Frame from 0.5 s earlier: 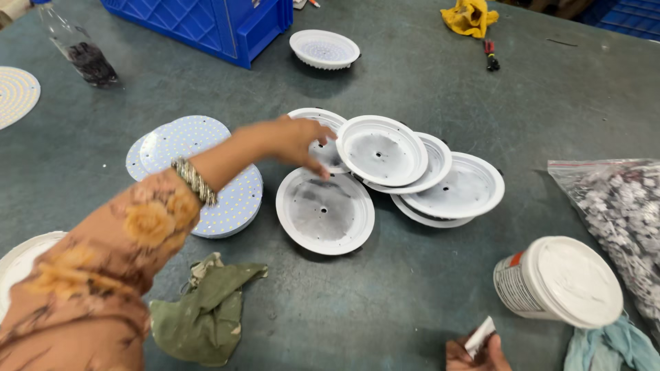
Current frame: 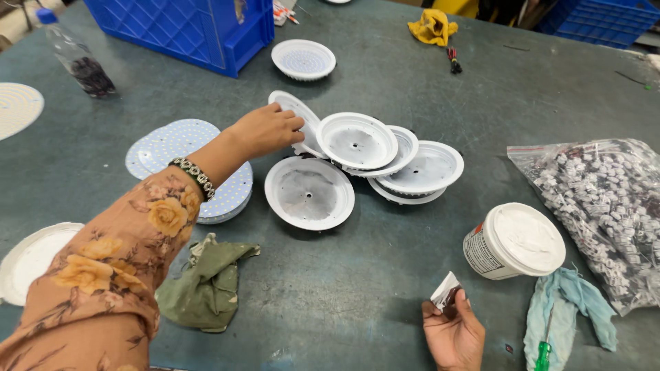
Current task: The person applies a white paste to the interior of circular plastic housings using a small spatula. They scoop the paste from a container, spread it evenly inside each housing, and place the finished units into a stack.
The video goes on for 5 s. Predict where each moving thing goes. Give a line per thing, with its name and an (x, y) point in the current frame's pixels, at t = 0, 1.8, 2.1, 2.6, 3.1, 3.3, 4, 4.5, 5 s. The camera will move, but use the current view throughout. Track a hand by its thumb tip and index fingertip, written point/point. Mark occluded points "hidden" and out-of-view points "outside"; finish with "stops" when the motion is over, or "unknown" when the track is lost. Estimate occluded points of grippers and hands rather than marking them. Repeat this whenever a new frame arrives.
white circular plastic housing: (299, 124) (321, 304) (335, 316) (324, 322) (321, 309) (324, 308) stops
small flat metal spatula: (445, 293) (388, 295) (389, 299) (317, 302) (424, 275) (553, 228) (539, 228) (583, 217) (533, 224)
left hand: (288, 141)/(293, 141) (286, 294)/(283, 273) (293, 297)/(295, 278) (282, 298)/(289, 281) (280, 297)/(280, 277) (282, 298)/(281, 278) stops
right hand: (465, 295)/(462, 293) (407, 289)/(398, 280) (396, 298)/(389, 284) (324, 317)/(310, 306) (454, 301)/(443, 288) (570, 240)/(569, 224) (568, 233)/(542, 230) (602, 225)/(600, 214) (555, 240)/(540, 233)

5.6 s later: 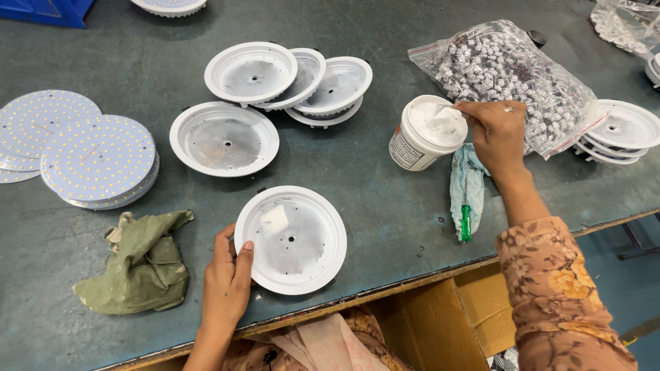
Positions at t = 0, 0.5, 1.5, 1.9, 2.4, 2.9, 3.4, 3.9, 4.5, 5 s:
small flat metal spatula: (454, 109) (433, 122) (453, 131) (478, 114) (482, 110) (503, 98) (361, 171) (274, 215) (268, 222) (298, 234)
right hand: (467, 114)/(457, 108) (444, 124)/(440, 115) (469, 133)/(460, 125) (490, 114)/(489, 107) (494, 112)/(495, 104) (518, 102)/(518, 93) (384, 175)/(378, 166) (287, 220)/(272, 213) (295, 220)/(275, 217) (329, 237)/(303, 233)

